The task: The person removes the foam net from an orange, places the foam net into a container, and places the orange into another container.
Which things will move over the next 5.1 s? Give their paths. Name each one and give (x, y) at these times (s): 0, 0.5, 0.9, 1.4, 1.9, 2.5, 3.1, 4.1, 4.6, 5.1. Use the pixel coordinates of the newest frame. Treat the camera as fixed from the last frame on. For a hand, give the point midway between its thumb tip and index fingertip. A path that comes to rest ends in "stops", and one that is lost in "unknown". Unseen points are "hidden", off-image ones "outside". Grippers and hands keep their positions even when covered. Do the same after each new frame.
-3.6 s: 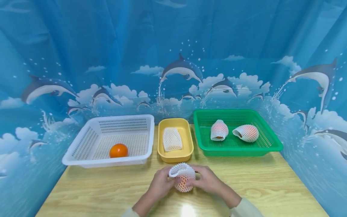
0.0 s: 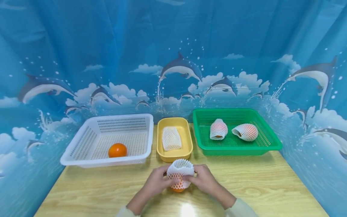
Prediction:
white foam net: (181, 172) (181, 171) (182, 172) (183, 171) (185, 172) (183, 173) (185, 170) (188, 175) (189, 175) (192, 165)
right hand: (181, 176) (180, 178) (179, 179) (180, 178) (181, 176) (179, 179) (181, 177) (185, 176) (186, 175) (187, 167)

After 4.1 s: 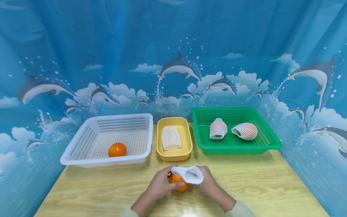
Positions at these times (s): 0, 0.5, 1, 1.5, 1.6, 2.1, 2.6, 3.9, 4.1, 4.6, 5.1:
white foam net: (188, 174) (189, 174) (191, 164) (188, 156) (186, 152) (175, 143) (164, 137) (166, 133) (166, 133) stops
right hand: (185, 175) (186, 174) (187, 166) (185, 160) (184, 158) (175, 150) (164, 144) (167, 137) (168, 137) stops

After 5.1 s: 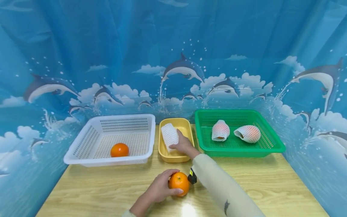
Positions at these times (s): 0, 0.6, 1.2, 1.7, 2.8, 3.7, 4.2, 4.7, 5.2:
orange: (179, 184) (179, 184) (179, 183) (180, 184) (179, 184) (179, 192) (160, 188) (133, 153) (111, 140)
left hand: (181, 181) (181, 180) (181, 180) (181, 180) (180, 181) (178, 190) (158, 183) (128, 149) (107, 135)
right hand: (173, 138) (171, 135) (173, 142) (173, 141) (152, 141) (150, 145) stops

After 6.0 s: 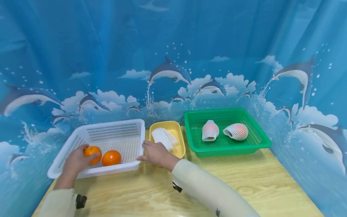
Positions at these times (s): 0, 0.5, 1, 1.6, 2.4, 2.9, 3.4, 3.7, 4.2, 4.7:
orange: (92, 155) (94, 160) (94, 162) (93, 162) (88, 164) stops
left hand: (91, 150) (95, 157) (94, 158) (93, 158) (90, 151) (107, 139) (130, 136) (144, 135) (168, 136) (188, 140)
right hand: (139, 151) (139, 151) (138, 151) (138, 151) (138, 150) (147, 146) (161, 140) (172, 135) (188, 132) (203, 129)

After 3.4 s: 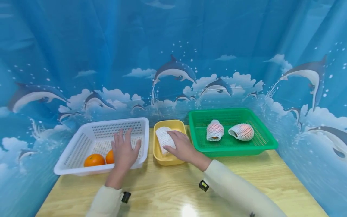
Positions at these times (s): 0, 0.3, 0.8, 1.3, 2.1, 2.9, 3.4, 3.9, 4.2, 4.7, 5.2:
orange wrapped in foam net: (242, 132) (242, 132) (242, 132) (242, 132) (242, 131) (243, 135) (242, 137) (240, 136) (238, 136) (228, 131) (218, 128)
left hand: (135, 134) (148, 134) (173, 135) (192, 140) (203, 146) (202, 147) (202, 147) (202, 147) (202, 147) (201, 145) (199, 141)
right hand: (165, 139) (176, 135) (192, 132) (208, 129) (236, 126) (243, 130) (242, 133) unknown

